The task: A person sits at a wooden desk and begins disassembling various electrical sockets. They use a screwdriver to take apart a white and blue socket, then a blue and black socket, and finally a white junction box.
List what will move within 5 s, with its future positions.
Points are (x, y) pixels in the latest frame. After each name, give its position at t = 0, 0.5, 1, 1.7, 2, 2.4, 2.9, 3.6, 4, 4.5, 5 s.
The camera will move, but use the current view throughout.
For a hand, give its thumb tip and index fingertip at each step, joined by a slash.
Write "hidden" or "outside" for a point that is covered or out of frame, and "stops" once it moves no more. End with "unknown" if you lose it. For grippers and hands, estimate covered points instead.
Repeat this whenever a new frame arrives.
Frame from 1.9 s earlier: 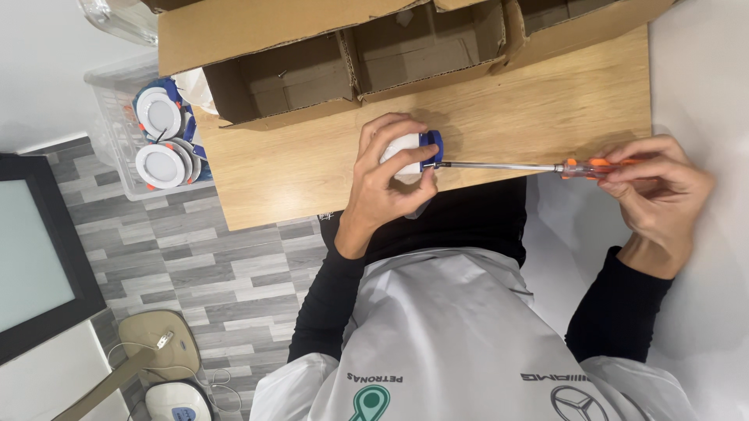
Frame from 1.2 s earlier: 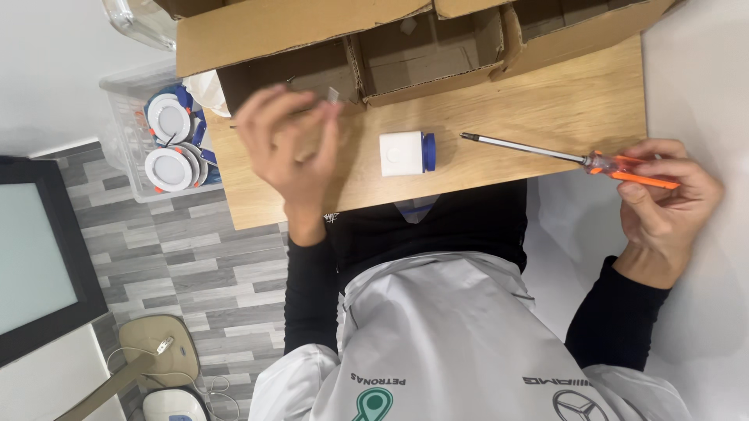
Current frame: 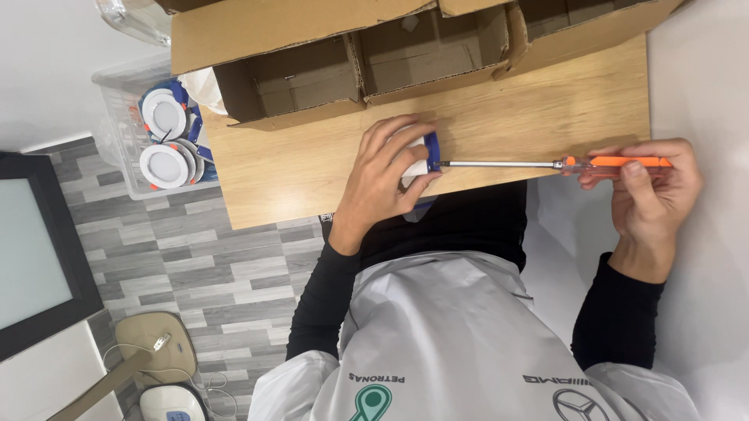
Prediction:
orange-handled screwdriver: (566, 165) (560, 163) (554, 167) stops
left hand: (443, 171)/(427, 158) (442, 169)/(435, 154) (440, 168)/(439, 152) (439, 168)/(440, 153) (439, 167)/(441, 152) (439, 167)/(440, 152) (436, 167)/(439, 156) (430, 168)/(437, 157) stops
right hand: (628, 161)/(630, 155) (618, 153)/(618, 149) (590, 178)/(598, 157) (586, 173)/(600, 159) (593, 151)/(588, 157) (582, 175)/(598, 164) (583, 177)/(599, 166) (583, 176)/(599, 160) (593, 156)/(597, 157) (597, 148)/(592, 159) (606, 156)/(594, 144)

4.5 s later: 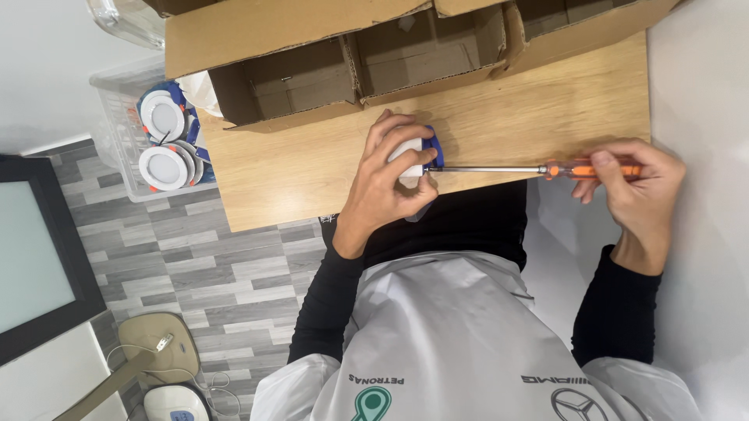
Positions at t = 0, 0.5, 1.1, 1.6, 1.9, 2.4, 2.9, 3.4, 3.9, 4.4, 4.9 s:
orange-handled screwdriver: (550, 171) (553, 167) (556, 168) (568, 167) (571, 147) (548, 125) (528, 123) stops
blue and black socket with flip lid: (433, 149) (433, 149) (431, 149) (425, 145) (425, 156) (425, 156) (428, 158) (414, 165) (410, 161) (416, 169) (461, 173)
white socket base box: (407, 159) (408, 159) (406, 159) (401, 152) (398, 158) (400, 160) (410, 165) (401, 177) (426, 161) (434, 160) (414, 168)
small metal screw: (427, 170) (428, 170) (426, 170) (433, 166) (366, 115) hidden hidden hidden hidden hidden hidden
left hand: (425, 170)/(431, 162) (426, 170)/(434, 162) (426, 170)/(432, 160) (433, 164)/(432, 162) (359, 125)/(354, 122) (429, 183)/(412, 139) (445, 184)/(433, 129) (438, 191)/(429, 134) (429, 185)/(427, 140) (448, 198)/(435, 144) (470, 212)/(468, 152)
right hand: (595, 149)/(591, 161) (604, 157)/(592, 146) (583, 185)/(604, 182) (593, 186)/(625, 195) (595, 164)/(621, 170) (573, 135)/(593, 123) (552, 139)/(563, 120) (491, 158)/(501, 134) (439, 182)/(431, 140) (427, 187)/(435, 128) (480, 155)/(474, 127)

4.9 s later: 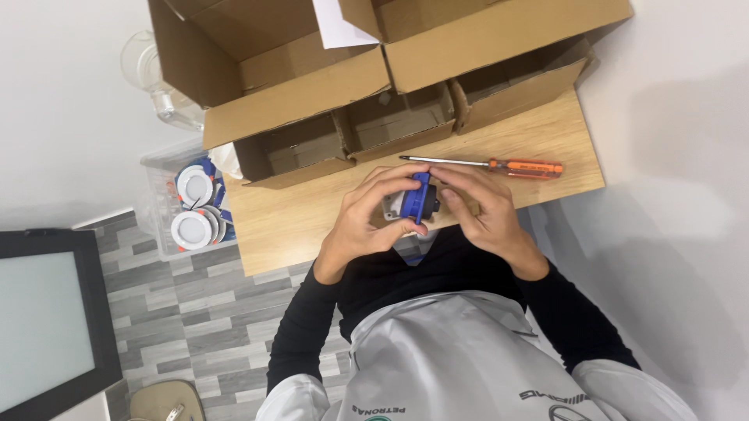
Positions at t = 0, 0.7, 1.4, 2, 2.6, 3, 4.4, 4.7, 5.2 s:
orange-handled screwdriver: (489, 164) (489, 164) (478, 167) (499, 122) (346, 47) (368, 33) (370, 62) (364, 66) (357, 47)
blue and black socket with flip lid: (418, 199) (347, 155) (163, 193) outside (29, 84) (114, 65) (132, 79) (149, 81) (189, 57)
black rubber gasket: hidden (540, 124) (483, 95) stops
left hand: (431, 231)/(423, 183) (357, 211)/(326, 143) (266, 239)/(230, 148) outside outside/(58, 34) (48, 18)/(154, 27) (45, 48)/(143, 33) (65, 44)/(167, 36) (110, 10)/(204, 21)
right hand: (444, 189)/(433, 167) (593, 109)/(584, 114) (460, 168)/(462, 156) (500, 125)/(485, 122) (354, 25)/(318, 41) outside/(342, 37) (391, 21)/(348, 42) (392, 20)/(339, 52) (371, 25)/(336, 34)

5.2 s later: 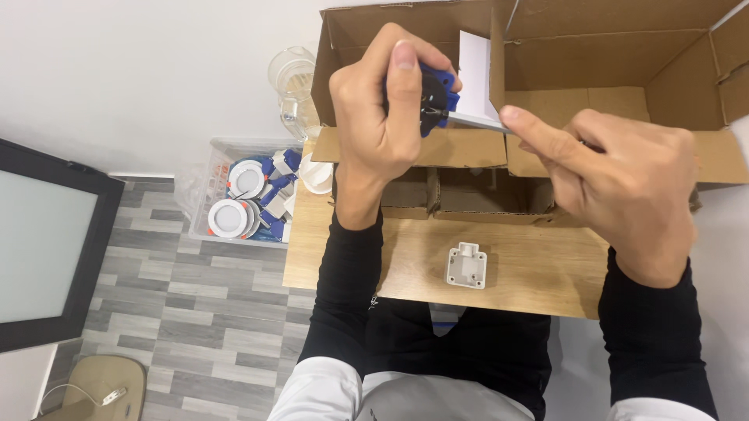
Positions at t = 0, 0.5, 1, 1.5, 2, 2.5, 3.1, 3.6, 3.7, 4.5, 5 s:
orange-handled screwdriver: (506, 126) (553, 136) (537, 162) (540, 154) (526, 145) (589, 140) (611, 132) (606, 136) (605, 136) (600, 135) (596, 139)
blue and black socket with flip lid: (432, 101) (419, 99) (426, 121) (437, 119) (436, 106) (353, 74) (357, 57) (375, 64) (389, 73) (411, 81) (418, 94)
left hand: (403, 49)/(444, 75) (377, 70)/(424, 65) (384, 79)/(433, 89) (395, 70)/(443, 86) (393, 57)/(442, 70) (299, 47)/(348, 34) (401, 70)/(342, 10) (429, 79)/(359, 8) (450, 97)/(371, 13) (369, 87)/(412, 15) (393, 104)/(431, 39)
right hand: (537, 116)/(508, 114) (560, 138)/(564, 108) (521, 168)/(566, 166) (523, 157)/(570, 157) (508, 148)/(544, 150) (580, 136)/(594, 135) (609, 135)/(619, 133) (597, 137)/(613, 136) (599, 138)/(611, 135) (593, 140)/(609, 134) (585, 141)/(603, 138)

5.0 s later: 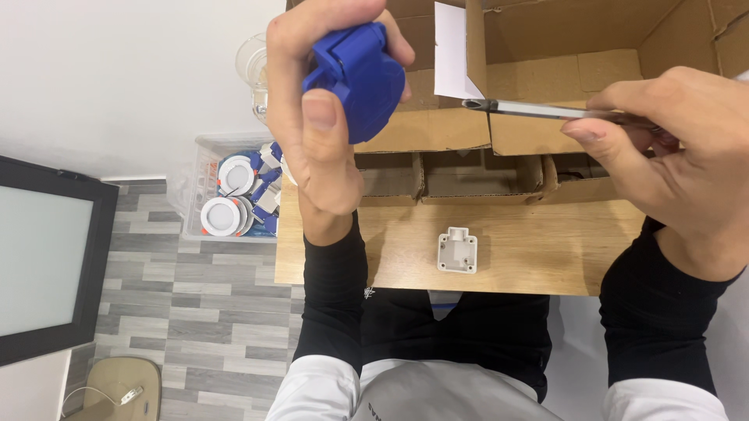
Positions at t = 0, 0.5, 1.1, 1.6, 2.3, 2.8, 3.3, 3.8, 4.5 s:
orange-handled screwdriver: (579, 113) (576, 114) (536, 159) (631, 114) (693, 97) (652, 162) (695, 135) (730, 109) (600, 166)
blue and black socket with flip lid: (358, 82) (372, 75) (524, 77) (516, 92) (511, 96) (526, 117) (515, 114) (524, 105) (528, 99)
left hand: (322, 96)/(371, 16) (325, 77)/(373, 17) (503, 37)/(558, 12) (485, 27)/(566, 45) (486, 32)/(566, 43) (496, 51)/(573, 41) (492, 52)/(578, 49) (501, 48)/(582, 36) (515, 73)/(574, 15)
right hand: (567, 116)/(588, 111) (563, 119)/(590, 96) (510, 73)/(522, 45) (563, 124)/(557, 51) (620, 101)/(567, 54) (496, 171)/(556, 82) (571, 157)/(591, 53) (643, 105)/(597, 43) (495, 131)/(560, 51)

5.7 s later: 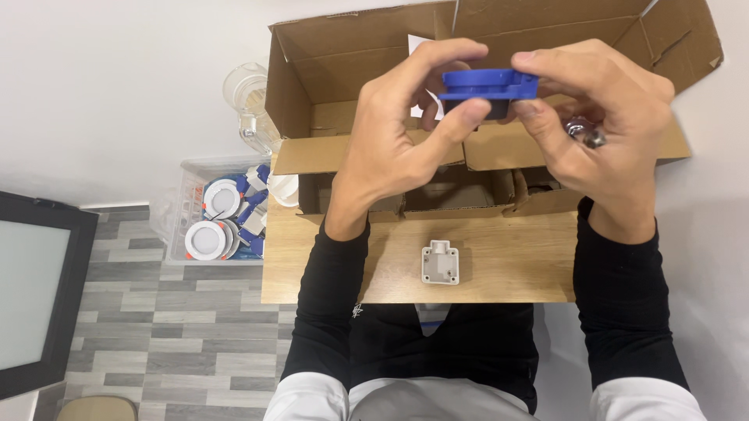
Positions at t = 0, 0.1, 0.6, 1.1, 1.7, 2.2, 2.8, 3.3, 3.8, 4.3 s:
orange-handled screwdriver: (583, 131) (586, 140) (601, 118) (622, 143) (628, 130) (624, 124) (624, 142) (624, 135) (619, 126) (615, 142)
blue and black socket with flip lid: (487, 91) (486, 86) (492, 79) (489, 76) (489, 84) (493, 88) (486, 95) (486, 90) (490, 84) (482, 93)
left hand: (483, 104)/(485, 59) (485, 107)/(481, 55) (486, 110)/(476, 39) (474, 100)/(473, 35) (479, 122)/(464, 26) (494, 122)/(491, 71) (488, 115)/(490, 58) (500, 131)/(483, 40) (486, 114)/(491, 88) (483, 110)/(481, 43)
right hand: (518, 95)/(523, 59) (515, 93)/(521, 55) (520, 90)/(535, 49) (524, 106)/(539, 57) (519, 98)/(542, 60) (520, 98)/(533, 43) (532, 123)/(549, 46) (515, 98)/(535, 63) (550, 114)/(534, 32) (497, 109)/(517, 77)

